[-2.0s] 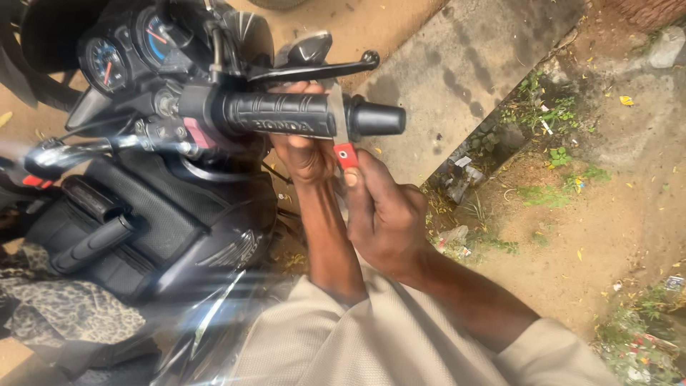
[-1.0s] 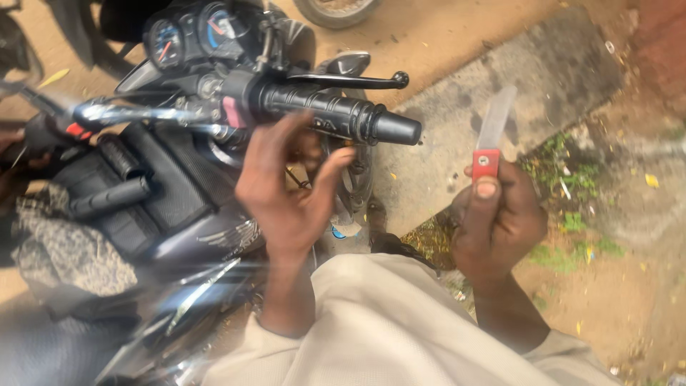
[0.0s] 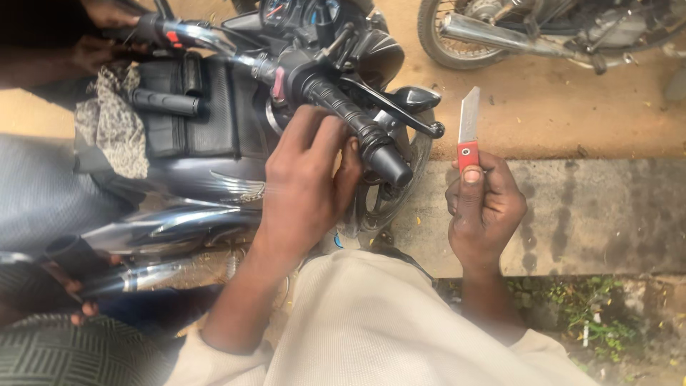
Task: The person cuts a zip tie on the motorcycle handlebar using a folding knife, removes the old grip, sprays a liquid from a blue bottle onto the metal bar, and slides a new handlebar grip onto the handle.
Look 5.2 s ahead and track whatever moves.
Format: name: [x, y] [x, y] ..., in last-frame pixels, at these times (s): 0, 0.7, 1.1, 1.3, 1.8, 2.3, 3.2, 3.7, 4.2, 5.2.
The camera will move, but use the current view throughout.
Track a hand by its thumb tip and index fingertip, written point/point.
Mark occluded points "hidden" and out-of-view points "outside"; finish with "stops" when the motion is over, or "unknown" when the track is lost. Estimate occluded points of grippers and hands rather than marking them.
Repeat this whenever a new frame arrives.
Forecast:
red-handled folding knife: [467, 153] [465, 146] [403, 183] [361, 179] [341, 165] [336, 144] [469, 204] [398, 208] [349, 194] [342, 140]
old black Honda grip cover: [341, 109] [341, 113] [322, 95] [314, 93] [315, 89] [306, 83] [323, 95] [325, 109] [312, 101] [306, 81]
left hand: [352, 143]/[346, 132] [354, 143]/[352, 154] [349, 138]/[348, 139] [339, 139]/[335, 142] [338, 142]/[321, 152] [334, 142]/[318, 145] [355, 142]/[328, 136] [346, 149]/[338, 154] [330, 145]/[319, 159] [326, 132]/[320, 149]
right hand: [472, 171]/[461, 162] [467, 161]/[458, 154] [404, 205]/[427, 182] [362, 198]/[375, 180] [337, 198]/[349, 166] [329, 188]/[336, 138] [468, 222]/[487, 197] [397, 224]/[417, 193] [360, 215]/[364, 186] [346, 189]/[341, 138]

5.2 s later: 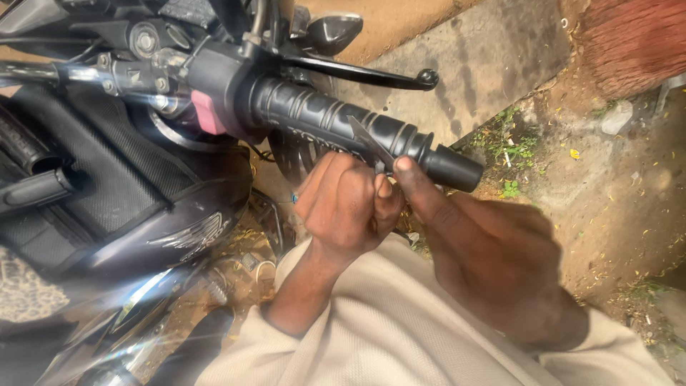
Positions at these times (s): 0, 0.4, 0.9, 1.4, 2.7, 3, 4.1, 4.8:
red-handled folding knife: [393, 166] [435, 184] [584, 113] [562, 128] [440, 200] [530, 174] [463, 88] [501, 38]
old black Honda grip cover: [332, 122] [324, 145] [417, 177] [458, 155] [310, 178] [323, 182] [358, 163] [390, 104]
left hand: [384, 172]/[369, 189] [384, 169]/[369, 185] [420, 177]/[400, 193] [432, 168]/[418, 190] [376, 197]/[379, 202] [411, 186]/[393, 211] [381, 193]/[406, 185] [395, 144]/[386, 139]
right hand: [422, 215]/[408, 171] [456, 208]/[468, 166] [612, 142]/[611, 96] [593, 152]/[581, 115] [468, 215]/[470, 197] [532, 217]/[551, 173] [471, 129]/[454, 113] [504, 69]/[491, 59]

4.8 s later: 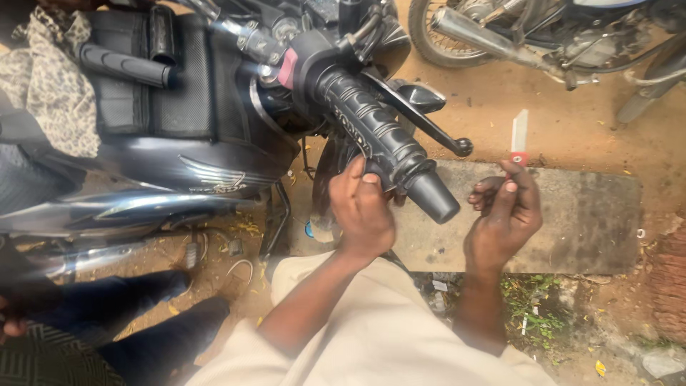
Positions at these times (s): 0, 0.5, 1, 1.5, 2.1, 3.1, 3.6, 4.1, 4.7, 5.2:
red-handled folding knife: [519, 157] [603, 148] [360, 279] [162, 377] hidden [133, 128] stops
old black Honda grip cover: [368, 122] [343, 134] [310, 117] [310, 117] [333, 141] [330, 172] [330, 162] [336, 146] [335, 139] [325, 154]
left hand: [379, 178]/[373, 169] [384, 170]/[360, 138] [410, 284]/[387, 245] [210, 338]/[221, 299] [112, 137]/[110, 133] [316, 234]/[247, 148] [365, 185]/[349, 141] [366, 174]/[353, 126] [365, 150]/[344, 120] [359, 163]/[340, 140]
right hand: [510, 181]/[503, 168] [588, 173]/[587, 163] [375, 293]/[383, 270] [313, 246]/[308, 176] [341, 196]/[331, 156] [366, 224]/[358, 217] [367, 177]/[376, 171] [361, 139]/[368, 128] [383, 136]/[359, 127] [401, 184]/[376, 147]

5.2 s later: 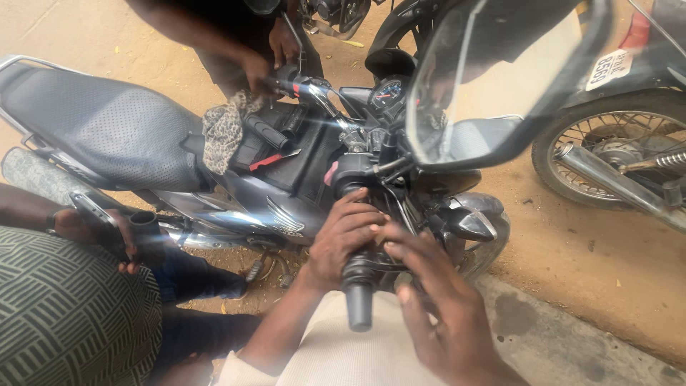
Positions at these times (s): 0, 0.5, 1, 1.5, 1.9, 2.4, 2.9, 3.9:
old black Honda grip cover: [361, 231] [360, 233] [355, 233] [350, 260] [355, 237] [360, 209] [371, 223] [384, 230]
left hand: [389, 251]/[377, 226] [392, 251]/[379, 237] [390, 249]/[374, 230] [377, 248]/[365, 239] [349, 271]/[355, 283] [356, 244]/[355, 241] [369, 257]/[341, 247] [363, 268]/[353, 283]
right hand: [401, 282]/[393, 243] [365, 238]/[390, 239] [321, 266]/[353, 231] [270, 290]/[301, 241] [267, 251]/[294, 228] [336, 193]/[343, 163] [409, 221]/[412, 216] [393, 297]/[404, 275]

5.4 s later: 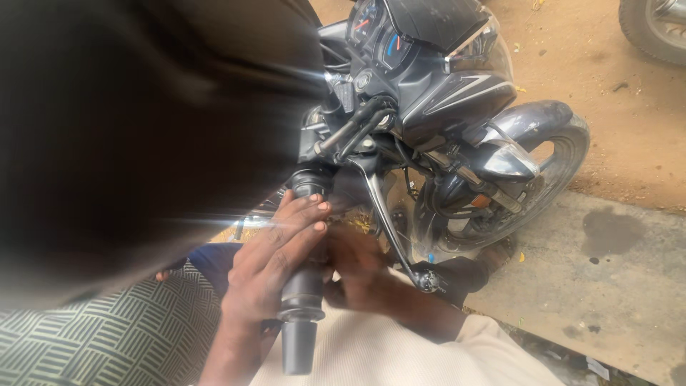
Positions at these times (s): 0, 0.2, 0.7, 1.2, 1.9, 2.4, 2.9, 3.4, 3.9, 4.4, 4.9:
old black Honda grip cover: [308, 225] [316, 226] [325, 231] [338, 236] [325, 236] [326, 258] [303, 281] [311, 274] [311, 254] [310, 235] [339, 208]
left hand: [336, 264]/[326, 219] [331, 271]/[334, 236] [352, 300]/[340, 248] [339, 275]/[347, 243] [325, 260]/[334, 241] [334, 261]/[336, 248] [308, 286]/[290, 274] [327, 321]/[311, 261] [316, 278]/[297, 229] [306, 232]/[297, 246] [329, 209]/[316, 204]
right hand: [311, 269]/[314, 245] [308, 274]/[314, 254] [317, 272]/[321, 261] [343, 259]/[350, 254] [343, 296]/[347, 272] [379, 277]/[388, 271] [346, 280]/[363, 281] [304, 230]/[318, 230] [310, 229]/[338, 228] [281, 201]/[304, 200] [303, 243]/[286, 227]

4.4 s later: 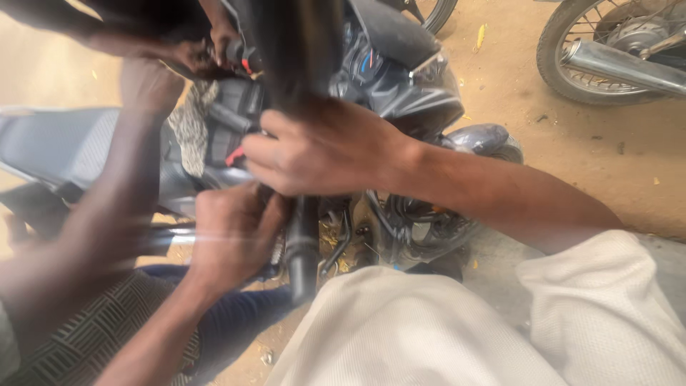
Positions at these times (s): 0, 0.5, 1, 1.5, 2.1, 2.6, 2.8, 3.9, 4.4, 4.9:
old black Honda grip cover: [287, 193] [309, 174] [311, 176] [334, 187] [309, 181] [301, 165] [322, 164] [275, 202] [299, 209] [301, 208]
left hand: [283, 196]/[275, 213] [301, 173]/[289, 176] [281, 172]/[305, 198] [306, 202]/[330, 216] [245, 234]/[239, 185] [249, 197]/[233, 165] [284, 179]/[273, 138] [231, 192]/[258, 189] [292, 223]/[300, 191] [177, 275]/[154, 165]
right hand: [263, 158]/[282, 155] [285, 176]/[272, 165] [249, 286]/[283, 266] [307, 239]/[323, 212] [305, 195]/[311, 177] [338, 192]/[345, 174] [341, 196]/[354, 171] [326, 171]/[309, 182] [314, 174]/[317, 189] [337, 155]/[321, 162]

